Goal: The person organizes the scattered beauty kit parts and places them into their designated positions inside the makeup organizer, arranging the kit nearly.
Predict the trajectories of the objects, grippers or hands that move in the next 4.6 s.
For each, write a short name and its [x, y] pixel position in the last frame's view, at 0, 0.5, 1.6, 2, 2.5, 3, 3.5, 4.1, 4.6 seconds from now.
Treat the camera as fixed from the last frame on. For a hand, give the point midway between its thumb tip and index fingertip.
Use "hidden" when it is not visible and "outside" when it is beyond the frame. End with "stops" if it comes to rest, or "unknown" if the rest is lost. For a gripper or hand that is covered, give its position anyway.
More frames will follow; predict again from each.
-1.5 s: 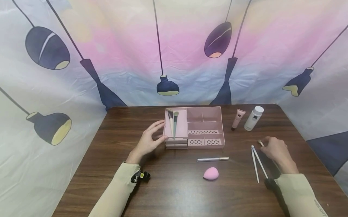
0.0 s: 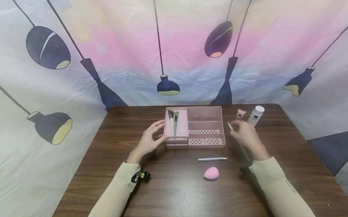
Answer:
slim cream makeup brush: [239, 142] [228, 138] [206, 130] [201, 128] [192, 125] [188, 126] [186, 126] stops
right hand: [228, 128] [216, 122] [196, 114] [190, 112] [183, 111] [179, 111] [180, 111] stops

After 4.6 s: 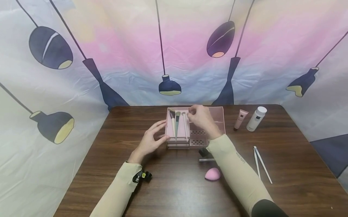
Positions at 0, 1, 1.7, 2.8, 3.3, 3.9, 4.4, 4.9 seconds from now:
right hand: [184, 112] [197, 112] [207, 116] [229, 127] [237, 130] [244, 135] [249, 140] [253, 146]

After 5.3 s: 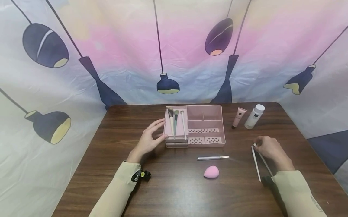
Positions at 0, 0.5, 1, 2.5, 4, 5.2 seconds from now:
slim white makeup brush: [264, 161] [265, 161] [260, 158] [220, 136] [192, 125] [182, 125]
right hand: [252, 146] [252, 144] [247, 139] [210, 120] [183, 109] [178, 109]

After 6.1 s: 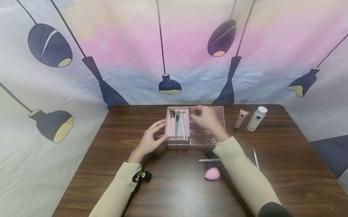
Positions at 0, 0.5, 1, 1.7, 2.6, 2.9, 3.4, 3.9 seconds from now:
right hand: [187, 112] [195, 116] [206, 118] [223, 125] [239, 134] [242, 137] [245, 141] [245, 144]

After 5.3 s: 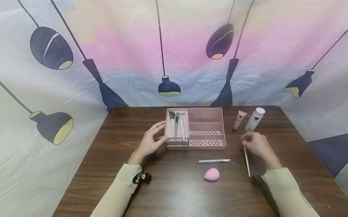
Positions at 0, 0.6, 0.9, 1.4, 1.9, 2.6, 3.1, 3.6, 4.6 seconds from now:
slim white makeup brush: [247, 160] [224, 147] [212, 138] [201, 133] [192, 128] [183, 127] [180, 123] [179, 126] [179, 126]
right hand: [239, 142] [224, 130] [216, 125] [203, 117] [191, 111] [178, 109] [175, 106] [176, 103] [180, 106]

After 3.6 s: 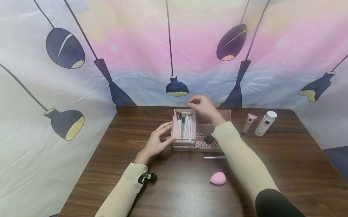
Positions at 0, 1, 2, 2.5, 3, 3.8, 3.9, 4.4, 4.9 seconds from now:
right hand: [183, 103] [187, 107] [200, 117] [207, 126] [213, 139] [216, 149] [216, 150] [215, 156] [216, 160]

